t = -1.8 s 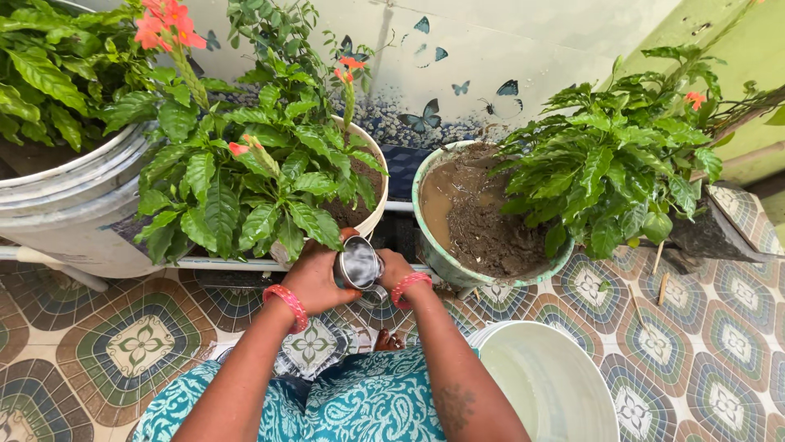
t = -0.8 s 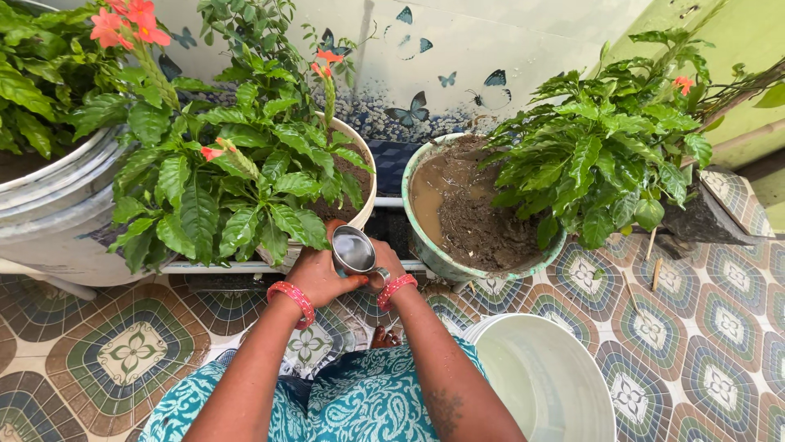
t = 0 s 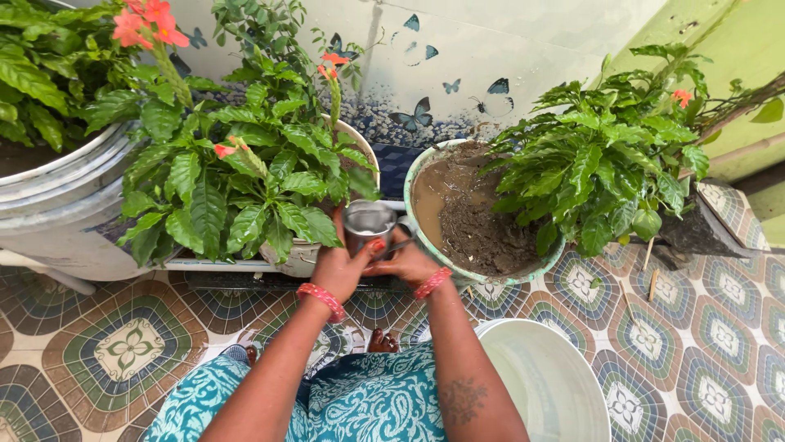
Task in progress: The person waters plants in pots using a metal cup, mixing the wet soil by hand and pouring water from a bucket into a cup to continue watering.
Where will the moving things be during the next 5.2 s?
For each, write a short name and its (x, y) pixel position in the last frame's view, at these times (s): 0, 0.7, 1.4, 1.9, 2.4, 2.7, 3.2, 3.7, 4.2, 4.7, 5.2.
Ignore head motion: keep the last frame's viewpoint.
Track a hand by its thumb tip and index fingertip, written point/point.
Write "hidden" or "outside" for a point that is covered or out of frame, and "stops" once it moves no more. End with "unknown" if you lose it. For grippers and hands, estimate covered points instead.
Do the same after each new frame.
steel cup with handle: (369, 228) (373, 209) (369, 220) (413, 203) (422, 205) (417, 203) (376, 205) (475, 234) (480, 293) (484, 342) (487, 383)
left hand: (376, 246)/(342, 208) (349, 272)/(328, 226) (342, 262)/(317, 235) (294, 235)/(287, 229) (308, 234)/(307, 236) (312, 256)/(304, 241) (338, 261)/(332, 228) (339, 268)/(330, 222) (348, 272)/(340, 218) (349, 270)/(348, 216) (355, 272)/(349, 218)
right hand: (365, 275)/(367, 229) (367, 242)/(386, 187) (365, 245)/(380, 194) (393, 227)/(421, 196) (410, 210)/(430, 201) (397, 218)/(435, 206) (381, 236)/(370, 187) (461, 256)/(482, 234) (478, 414)/(487, 371) (465, 406)/(473, 380) (476, 394)/(483, 377)

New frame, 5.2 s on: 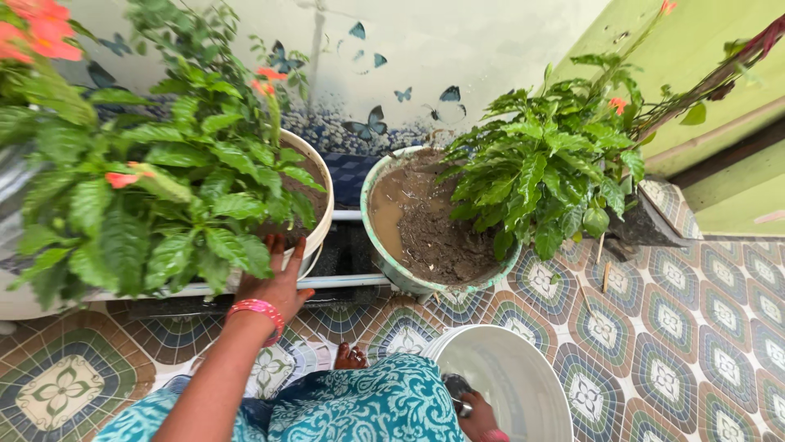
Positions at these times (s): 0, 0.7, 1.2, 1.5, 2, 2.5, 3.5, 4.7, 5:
steel cup with handle: (456, 393) (379, 267) (316, 269) (334, 270) (345, 267) (347, 267) (355, 260) (352, 264) (346, 260)
left hand: (312, 294)/(302, 238) (371, 323)/(352, 244) (332, 311)/(291, 239) (342, 322)/(302, 247) (353, 313)/(318, 242) (355, 318)/(325, 237) (358, 302)/(331, 234) (352, 298)/(324, 237) (357, 293)/(317, 235)
right hand: (446, 406)/(453, 387) (377, 298)/(393, 276) (375, 256)/(349, 243) (373, 253)/(355, 253) (351, 279)/(339, 270) (361, 267)/(349, 260) (369, 258)/(356, 253) (374, 253)/(348, 249) (371, 251)/(347, 250)

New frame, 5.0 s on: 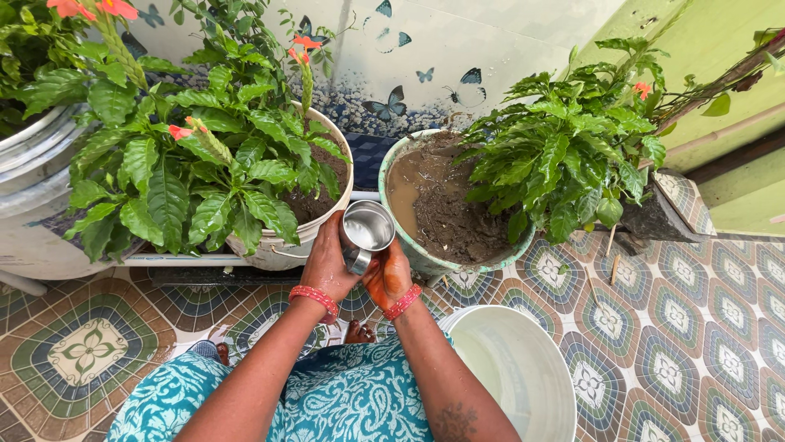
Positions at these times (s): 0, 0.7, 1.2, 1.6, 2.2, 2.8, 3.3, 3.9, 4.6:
steel cup with handle: (365, 232) (367, 223) (364, 215) (335, 198) (382, 194) (360, 197) (388, 187) (409, 177) (355, 169)
left hand: (375, 263)/(339, 206) (381, 245)/(350, 197) (379, 250)/(341, 190) (360, 222)/(303, 191) (372, 256)/(340, 201) (327, 265)/(303, 208) stops
right hand: (389, 225)/(365, 223) (376, 169)/(347, 169) (389, 165)/(359, 164) (366, 191)/(342, 181) (383, 226)/(383, 165) (359, 230)/(364, 166) (380, 183)/(414, 172) (387, 178)/(433, 166) (347, 197)/(362, 146)

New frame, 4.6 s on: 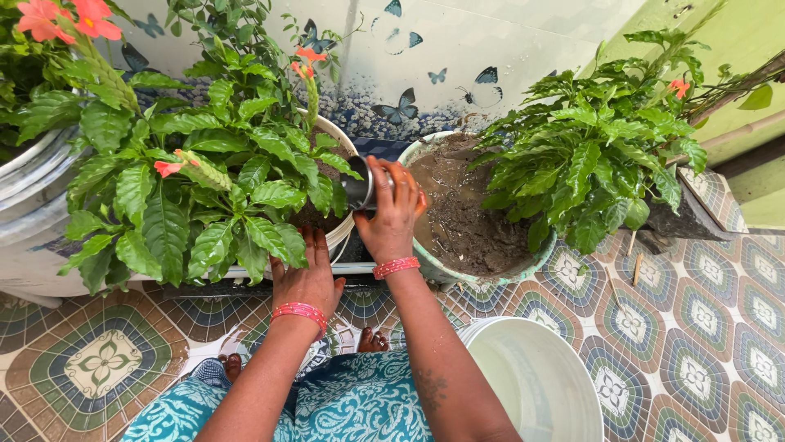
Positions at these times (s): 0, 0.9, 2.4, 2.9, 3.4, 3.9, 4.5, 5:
steel cup with handle: (367, 183) (460, 202) (481, 401) (456, 281) (378, 234) (387, 225) (383, 232) (374, 225)
left hand: (341, 282)/(315, 227) (334, 278)/(313, 227) (344, 283)/(324, 226) (411, 330)/(409, 255) (396, 265)/(358, 222) (404, 248)/(361, 212) (399, 253)/(355, 216) (391, 253)/(348, 210)
right hand: (358, 211)/(373, 160) (439, 221)/(483, 181) (475, 408)/(466, 378) (455, 312)/(467, 250) (360, 252)/(395, 201) (460, 174)/(451, 157) (461, 164)/(451, 148) (466, 224)/(456, 211)

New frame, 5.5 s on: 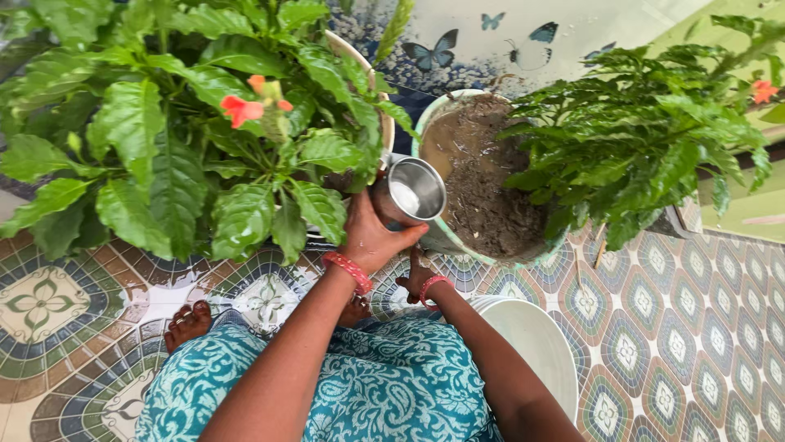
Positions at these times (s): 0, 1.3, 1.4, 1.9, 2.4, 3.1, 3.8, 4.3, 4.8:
steel cup with handle: (408, 193) (412, 196) (413, 192) (420, 185) (427, 185) (439, 190) (469, 203) (484, 206) (455, 181)
left hand: (423, 230)/(373, 167) (427, 235)/(380, 170) (429, 232)/(383, 169) (439, 220)/(392, 164) (446, 221)/(398, 160) (455, 226)/(410, 167) (480, 237)/(442, 179) (483, 236)/(462, 177) (472, 213)/(422, 162)
right hand: (397, 281)/(417, 248) (398, 267)/(405, 248) (399, 275)/(395, 259) (519, 251)/(506, 240) (554, 242)/(540, 234) (530, 254)/(507, 242) (508, 225)/(502, 219) (463, 238)/(464, 220) (526, 218)/(530, 221)

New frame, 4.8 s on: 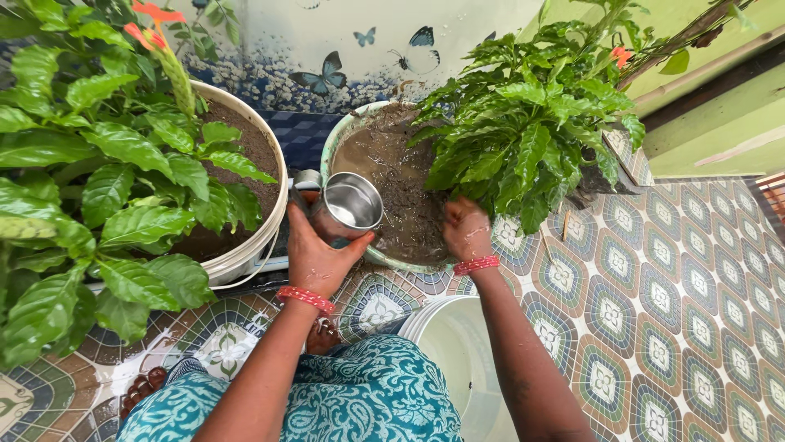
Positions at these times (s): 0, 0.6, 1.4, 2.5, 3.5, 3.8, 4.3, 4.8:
steel cup with handle: (346, 206) (303, 237) (297, 271) (299, 256) (318, 243) stops
left hand: (371, 234)/(308, 196) (328, 271)/(265, 221) (320, 303)/(269, 253) (319, 287)/(271, 237) (335, 275)/(290, 221) stops
right hand: (451, 219)/(454, 222) (385, 220)/(377, 212) (399, 221)/(388, 215) (407, 246)/(395, 253) (395, 132)/(377, 117) (383, 128)/(369, 126) (377, 149)/(362, 139) (388, 130)/(373, 128)

